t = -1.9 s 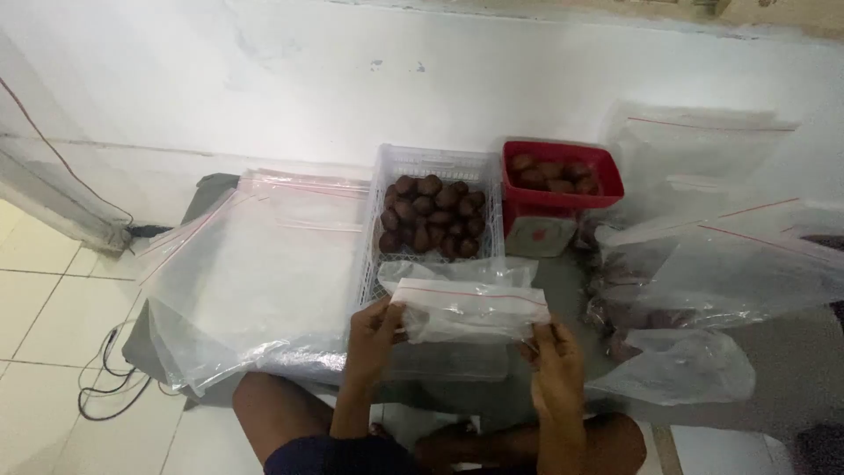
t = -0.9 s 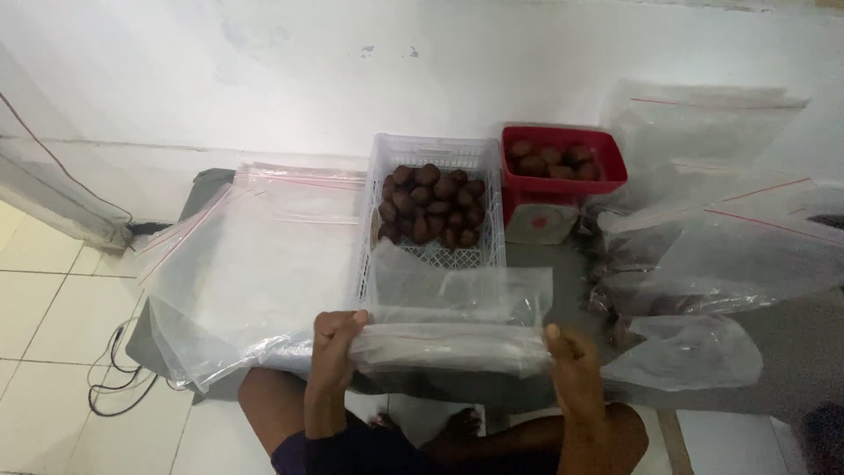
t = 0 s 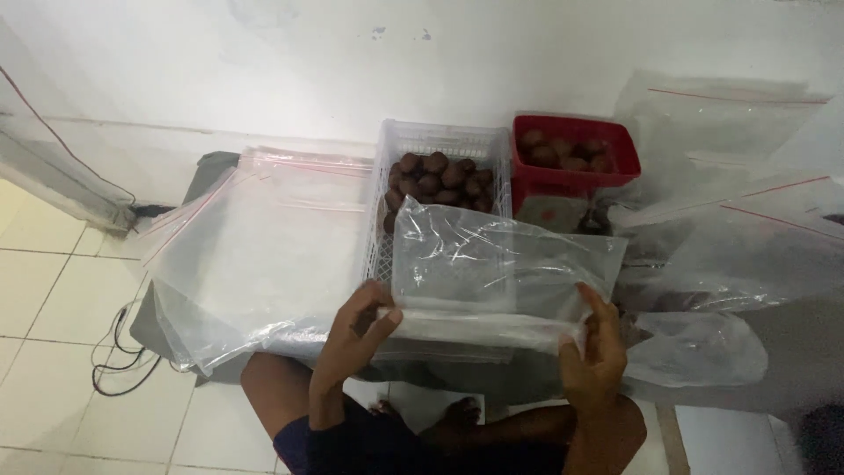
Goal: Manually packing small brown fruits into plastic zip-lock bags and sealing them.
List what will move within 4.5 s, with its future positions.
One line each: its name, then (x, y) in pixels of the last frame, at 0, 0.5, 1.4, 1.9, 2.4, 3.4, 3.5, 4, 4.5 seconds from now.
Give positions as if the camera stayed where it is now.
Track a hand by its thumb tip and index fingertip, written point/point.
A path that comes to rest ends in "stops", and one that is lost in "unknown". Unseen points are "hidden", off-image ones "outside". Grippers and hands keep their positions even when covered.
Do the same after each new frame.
clear plastic zip-lock bag: (491, 288) (499, 291) (475, 271) (469, 281) (476, 288) (474, 338) (475, 340) (441, 328) (464, 314)
left hand: (397, 311)/(397, 310) (408, 321)/(418, 289) (385, 293)/(374, 262) (396, 295)/(382, 270) (402, 294)/(403, 277) (388, 300)/(394, 316) (389, 302)/(397, 317) (379, 318)/(342, 345) (404, 309)/(392, 287)
right hand: (568, 338)/(582, 290) (577, 344)/(591, 292) (552, 321)/(565, 291) (551, 314)/(560, 290) (552, 310)/(551, 293) (571, 330)/(575, 360) (578, 323)/(566, 330) (525, 352)/(515, 323) (557, 328)/(557, 306)

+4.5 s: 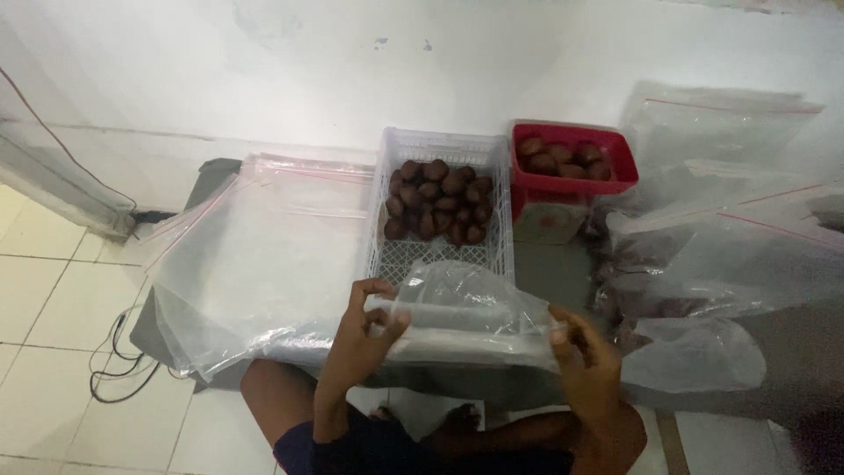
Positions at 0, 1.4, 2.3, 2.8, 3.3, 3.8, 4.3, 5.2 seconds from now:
clear plastic zip-lock bag: (464, 321) (483, 322) (485, 321) (484, 317) (484, 280) (481, 275) (483, 304) (467, 333)
left hand: (404, 315)/(392, 293) (390, 293)/(399, 315) (391, 290)/(393, 316) (388, 291)/(375, 271) (408, 310)/(393, 278) (395, 289)/(386, 273) (400, 294)/(408, 284) (377, 301)/(382, 309)
right hand: (557, 334)/(556, 312) (579, 320)/(567, 313) (579, 321)/(569, 328) (598, 318)/(595, 309) (560, 326)/(573, 298) (554, 319)/(578, 290) (566, 319)/(573, 302) (564, 334)/(573, 358)

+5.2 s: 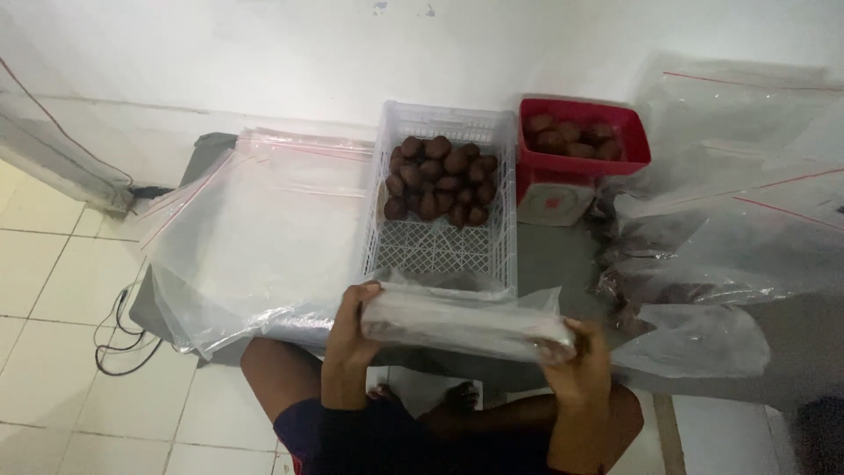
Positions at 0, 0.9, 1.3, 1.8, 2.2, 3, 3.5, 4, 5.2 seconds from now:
clear plastic zip-lock bag: (467, 321) (489, 311) (487, 317) (489, 322) (493, 319) (474, 287) (478, 280) (457, 270) (447, 195)
left hand: (375, 287)/(380, 296) (411, 309)/(408, 285) (406, 309)/(420, 288) (399, 293)/(396, 263) (410, 308)/(424, 282) (413, 306)/(403, 267) (413, 290)/(402, 259) (380, 278)/(396, 260) (400, 231)/(389, 189)
right hand: (567, 323)/(575, 348) (561, 327)/(580, 297) (564, 330)/(582, 298) (559, 337)/(577, 300) (570, 335)/(591, 298) (554, 296)/(573, 255) (551, 267)/(570, 233) (528, 288)/(515, 272) (487, 242)/(500, 206)

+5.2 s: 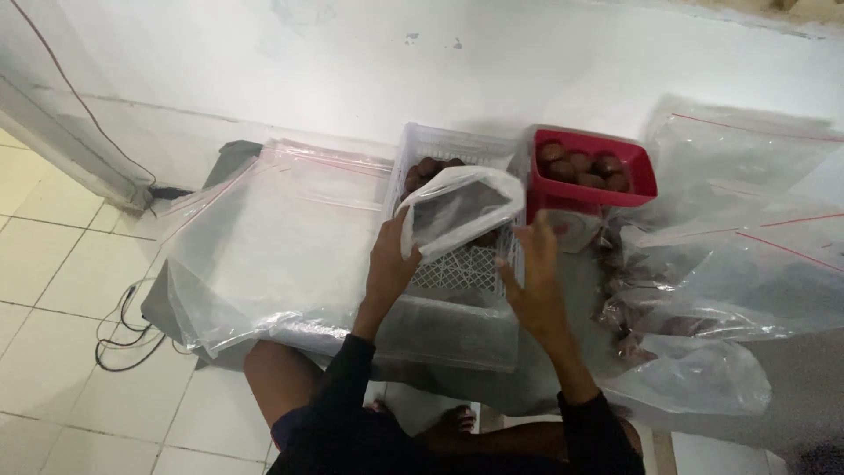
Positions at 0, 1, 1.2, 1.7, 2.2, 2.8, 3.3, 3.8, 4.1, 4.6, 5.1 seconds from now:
clear plastic zip-lock bag: (462, 214) (464, 218) (468, 216) (469, 218) (458, 217) (482, 225) (487, 229) (484, 232) (482, 230) (474, 224) (469, 236)
handful of small brown fruits: (553, 153) (551, 153) (550, 153) (552, 149) (493, 185) (448, 238) (446, 250) (443, 255) (442, 260) hidden hidden
left hand: (415, 245)/(407, 204) (427, 255)/(411, 217) (431, 249)/(414, 216) (433, 257)/(415, 214) (434, 253)/(415, 210) (437, 259)/(423, 216) (442, 271)/(443, 224) (441, 277)/(440, 222) (441, 279)/(442, 222) (438, 270)/(430, 213) (434, 269)/(426, 214)
right hand: (499, 259)/(513, 226) (544, 151)/(567, 143) (546, 160)/(565, 145) (543, 156)/(571, 134) (470, 198)/(504, 166) (445, 251)/(443, 223) (435, 263)/(446, 242) (441, 266)/(438, 247) (439, 265)/(435, 253) (435, 261)/(444, 242) (510, 224)/(524, 207)

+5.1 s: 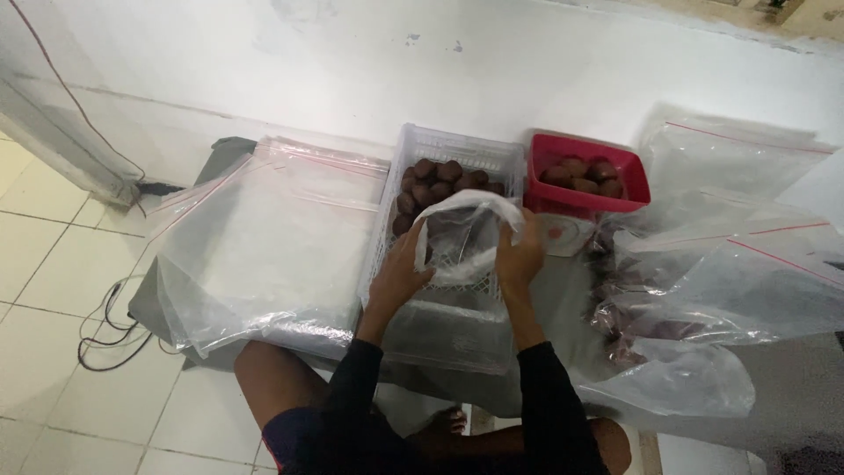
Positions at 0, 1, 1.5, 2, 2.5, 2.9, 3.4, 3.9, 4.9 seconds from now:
clear plastic zip-lock bag: (467, 237) (464, 234) (472, 242) (469, 240) (478, 242) (477, 246) (476, 251) (469, 256) (464, 253)
handful of small brown fruits: (559, 174) (559, 174) (565, 172) (564, 152) (446, 244) (439, 254) (440, 267) (422, 271) (422, 271)
handful of small brown fruits: (584, 186) (584, 186) (584, 186) (584, 186) (584, 186) (584, 186) (584, 186) (581, 176) (576, 156)
left hand: (431, 270)/(425, 215) (417, 259)/(414, 212) (420, 262)/(423, 216) (416, 262)/(418, 214) (426, 265)/(431, 218) (428, 275)/(432, 226) (430, 277)/(430, 231) (424, 273)/(425, 230) (420, 272)/(421, 224)
right hand: (507, 227)/(522, 210) (562, 199)/(572, 197) (546, 175)/(563, 170) (547, 155)/(575, 151) (441, 261)/(449, 239) (435, 265)/(448, 243) (438, 279)/(454, 271) (530, 179)/(545, 170) (561, 160)/(592, 168)

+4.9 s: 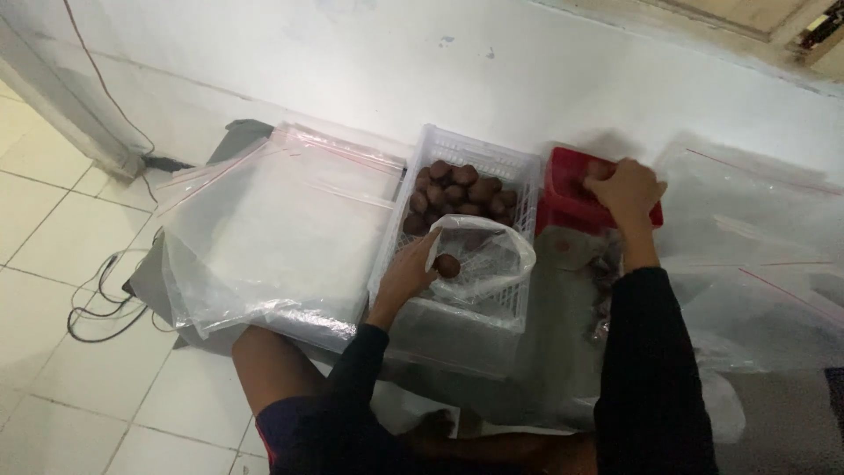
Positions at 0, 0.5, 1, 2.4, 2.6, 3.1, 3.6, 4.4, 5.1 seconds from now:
handful of small brown fruits: (600, 173) (460, 257) (444, 253) (451, 262) stops
small brown fruit: (627, 208) (627, 208) (627, 208) (625, 202) (620, 202) (490, 236) (460, 276) (456, 279) (455, 281)
left hand: (435, 272)/(440, 225) (441, 271)/(440, 228) (427, 276)/(435, 240) (422, 270)/(432, 261) (423, 270)/(432, 262) (423, 275)/(429, 264) (425, 276)/(432, 266) (422, 276)/(431, 256) (421, 274)/(432, 249)
right hand: (584, 175)/(613, 186) (455, 267)/(464, 261) (444, 263)/(451, 251) (609, 206)/(636, 204) (609, 201)/(638, 198) (469, 249)/(487, 231) (465, 280)/(470, 276) (456, 278)/(465, 271) (585, 172)/(601, 168)

